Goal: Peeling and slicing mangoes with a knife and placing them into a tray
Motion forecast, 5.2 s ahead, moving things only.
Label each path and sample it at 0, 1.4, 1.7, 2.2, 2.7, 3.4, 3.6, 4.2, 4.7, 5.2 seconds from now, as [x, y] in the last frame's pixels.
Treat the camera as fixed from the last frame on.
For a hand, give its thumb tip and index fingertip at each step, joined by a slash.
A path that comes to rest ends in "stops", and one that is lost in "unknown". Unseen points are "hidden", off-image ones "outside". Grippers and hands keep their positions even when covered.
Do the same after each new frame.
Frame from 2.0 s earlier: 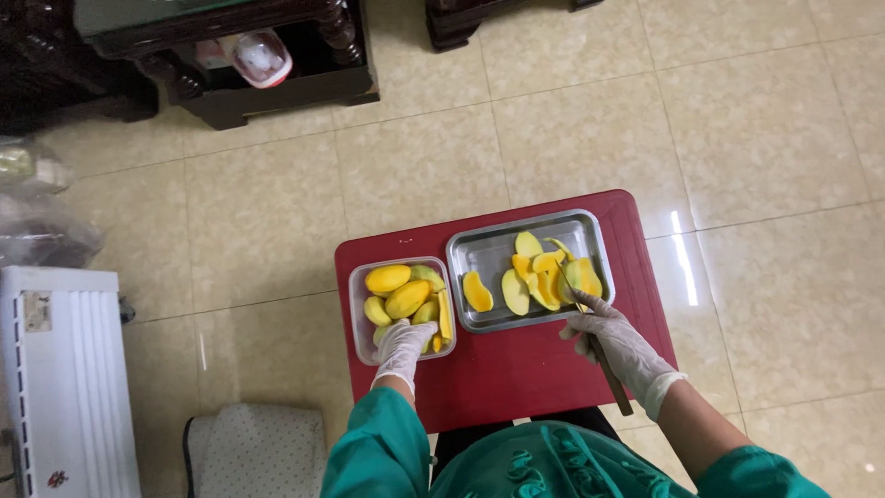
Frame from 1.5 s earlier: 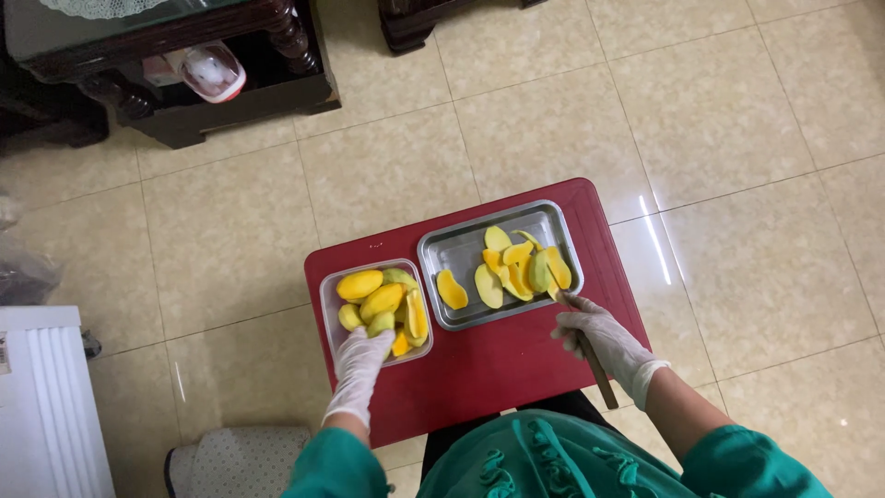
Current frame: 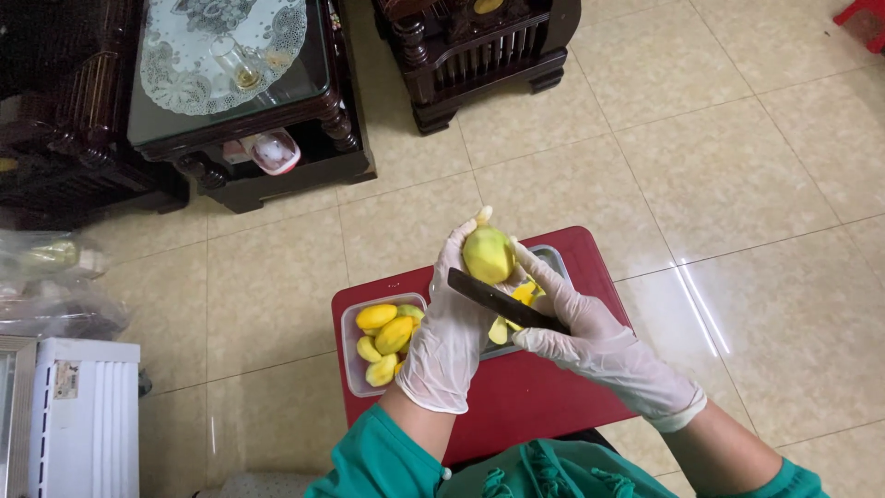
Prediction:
dark-bladed knife: [539, 320] [532, 303] [526, 302] [517, 302] [514, 299] [515, 292] [516, 291] [521, 286] [532, 298] [532, 295]
peeled green-yellow mango: [488, 256] [488, 258] [483, 256] [482, 270] [487, 279] [489, 270] [488, 278] [493, 267] [503, 278] [501, 285]
left hand: [483, 218]/[487, 233] [480, 223]/[479, 222] [467, 218]/[472, 207] [476, 231]/[478, 218] [480, 236]/[503, 231] [473, 227]/[483, 215] [478, 229]/[490, 214] [466, 212]/[489, 204] [512, 295]/[499, 221] [509, 285]/[507, 227]
right hand: [502, 342]/[507, 247] [507, 322]/[506, 240] [496, 321]/[497, 239] [486, 321]/[487, 241] [492, 318]/[487, 251] [495, 308]/[485, 237] [504, 306]/[488, 239] [503, 310]/[494, 234] [514, 319]/[497, 235] [491, 311]/[494, 233]

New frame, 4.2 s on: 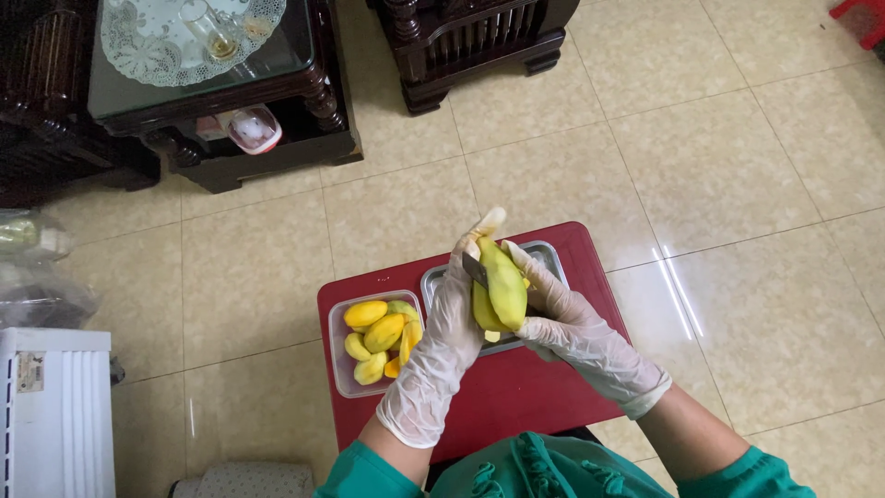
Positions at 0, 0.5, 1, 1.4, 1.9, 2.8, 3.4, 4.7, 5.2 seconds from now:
dark-bladed knife: [530, 313] [537, 320] [538, 318] [539, 316] [539, 314] [538, 306] [528, 291] [549, 295] [539, 297]
peeled green-yellow mango: [498, 288] [509, 302] [507, 308] [504, 313] [506, 316] [492, 323] [473, 326] [452, 288] [437, 278]
green mango slice: hidden hidden hidden hidden hidden hidden [476, 318] [527, 285] [535, 317]
left hand: [471, 227]/[494, 217] [521, 325]/[505, 236] [517, 312]/[512, 242] [502, 299]/[520, 259] [513, 306]/[523, 268] [514, 325]/[517, 304] [487, 326]/[495, 299] [432, 258]/[446, 258] [408, 257]/[428, 252]
right hand: [510, 340]/[501, 253] [517, 341]/[502, 251] [493, 333]/[498, 248] [492, 329]/[490, 254] [494, 332]/[498, 255] [525, 321]/[510, 276] [514, 299]/[496, 258] [524, 289]/[529, 254] [531, 315]/[537, 285]

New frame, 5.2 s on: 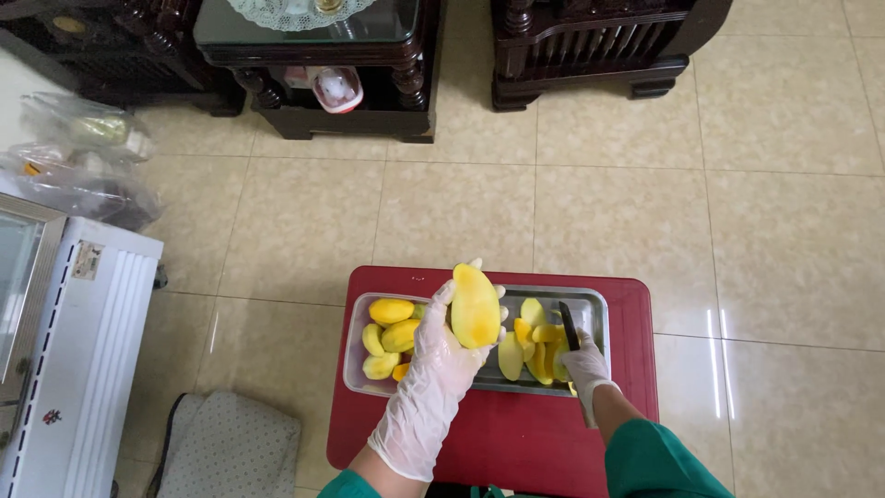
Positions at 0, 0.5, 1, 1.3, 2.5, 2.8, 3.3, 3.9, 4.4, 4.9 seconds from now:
dark-bladed knife: [573, 340] [593, 347] [562, 390] [572, 396] [556, 385] [563, 373] [583, 368] [585, 366] [587, 350] [583, 356]
peeled green-yellow mango: [474, 307] [478, 297] [500, 267] [506, 277] [521, 303] [525, 312] [533, 322] [546, 319] [543, 335] [537, 350]
left hand: [451, 277]/[473, 276] [455, 268]/[472, 260] [479, 225]/[498, 224] [486, 234]/[496, 215] [507, 256]/[521, 231] [514, 262]/[518, 240] [538, 256]/[547, 242] [567, 362]/[555, 252] [562, 362]/[563, 300] [559, 376]/[569, 307]
right hand: [559, 358]/[575, 327] [581, 318]/[595, 299] [525, 404]/[550, 308] [526, 407]/[561, 310] [522, 400]/[559, 311] [508, 378]/[550, 282] [560, 384]/[566, 290] [565, 383]/[569, 287] [549, 379]/[562, 279] [562, 385]/[557, 285]

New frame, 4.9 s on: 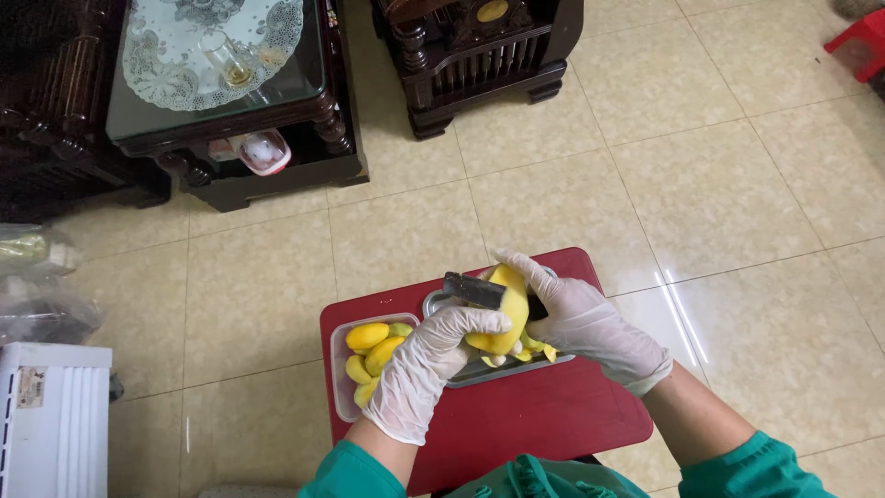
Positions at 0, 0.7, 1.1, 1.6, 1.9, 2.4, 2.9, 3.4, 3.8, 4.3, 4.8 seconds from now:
dark-bladed knife: [535, 306] [530, 277] [540, 303] [548, 299] [528, 317] [547, 299] [483, 327] [487, 342] [482, 337] [488, 330] [483, 327]
peeled green-yellow mango: [498, 313] [494, 326] [493, 314] [457, 296] [439, 294] [443, 277] [453, 275] [446, 286] [449, 290] [453, 283] [470, 294]
yellow mango slice: hidden [497, 316] [494, 290] [527, 303] [514, 334] [506, 326] hidden hidden hidden hidden hidden
left hand: [520, 325]/[514, 271] [509, 343]/[521, 300] [517, 301]/[499, 259] [442, 262]/[449, 265] [424, 272]/[418, 253] [423, 257]/[420, 234] [435, 232]/[445, 239] [447, 236]/[447, 259] [453, 243]/[450, 263] [444, 230]/[448, 253] [453, 237]/[468, 247]
right hand: [526, 335]/[499, 256] [526, 296]/[510, 253] [510, 303]/[512, 255] [531, 301]/[538, 265] [518, 333]/[524, 300] [531, 266]/[539, 250] [477, 339]/[461, 267] [470, 357]/[460, 286] [464, 356]/[461, 293] [466, 347]/[464, 278] [481, 328]/[465, 275]

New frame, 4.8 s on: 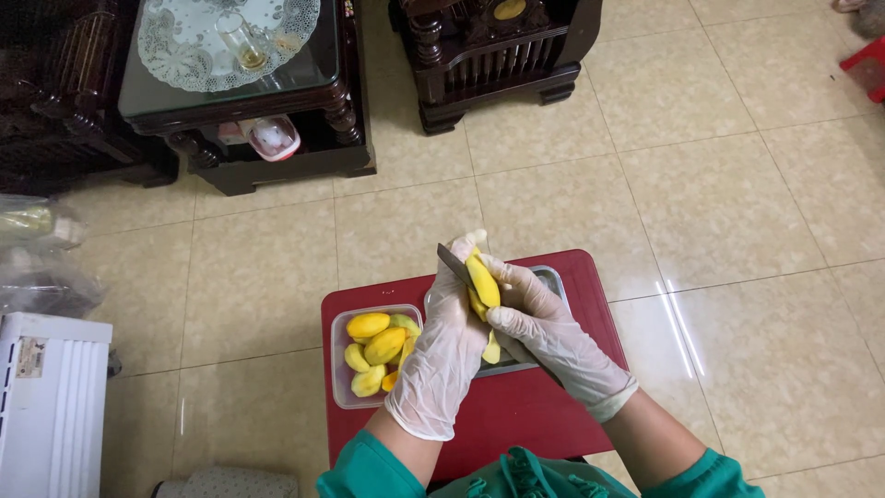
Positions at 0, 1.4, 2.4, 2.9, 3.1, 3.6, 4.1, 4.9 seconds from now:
dark-bladed knife: [495, 315] [512, 317] [516, 300] [514, 290] [533, 309] [523, 317] [533, 336] [501, 339]
peeled green-yellow mango: [481, 284] [491, 302] [489, 310] [482, 318] [475, 315] [463, 327] [450, 310] [452, 280]
narrow yellow mango slice: hidden hidden hidden [488, 311] [482, 308] [499, 311] [520, 333] hidden
left hand: [468, 226]/[482, 237] [505, 277]/[489, 253] [509, 304]/[501, 273] [499, 311]/[491, 284] [494, 310]/[479, 282] [455, 305]/[459, 292] [434, 285]/[446, 267] [422, 242]/[447, 224]
right hand: [493, 316]/[479, 264] [472, 330]/[477, 246] [493, 318]/[496, 250] [513, 306]/[503, 253] [508, 303]/[506, 265] [505, 318]/[511, 280] [511, 339]/[524, 306] [485, 345]/[477, 270]

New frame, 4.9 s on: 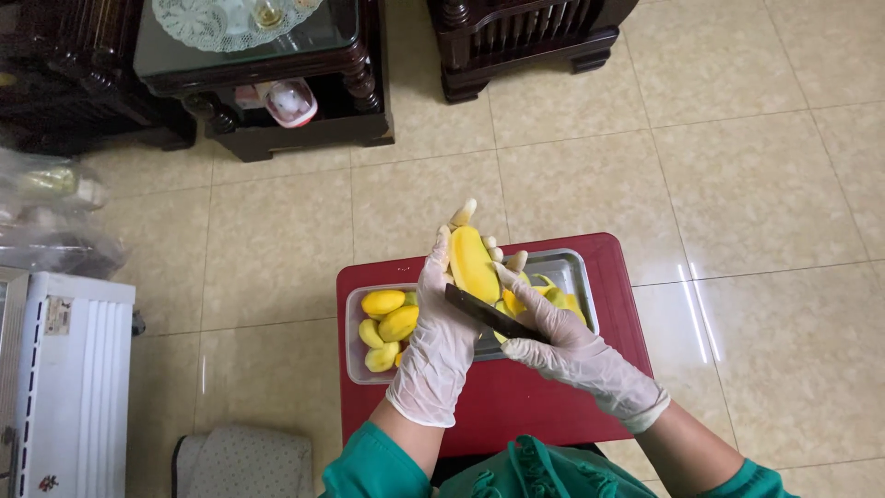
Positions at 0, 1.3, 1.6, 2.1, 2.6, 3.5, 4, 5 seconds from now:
dark-bladed knife: [523, 332] [515, 319] [512, 319] [512, 305] [523, 313] [533, 301] [542, 301] [532, 304]
peeled green-yellow mango: [473, 266] [481, 264] [476, 265] [481, 275] [489, 278] [503, 294] [514, 291] [504, 309]
left hand: [443, 224]/[470, 206] [455, 227]/[484, 206] [460, 226]/[486, 208] [460, 231]/[485, 216] [465, 244]/[488, 233] [448, 256]/[503, 246] [520, 301]/[520, 290] [493, 317]/[493, 309]
right hand: [506, 338]/[500, 257] [488, 332]/[498, 261] [480, 324]/[489, 254] [493, 321]/[491, 249] [506, 324]/[501, 256] [489, 316]/[499, 244] [516, 323]/[522, 240] [518, 323]/[501, 262]

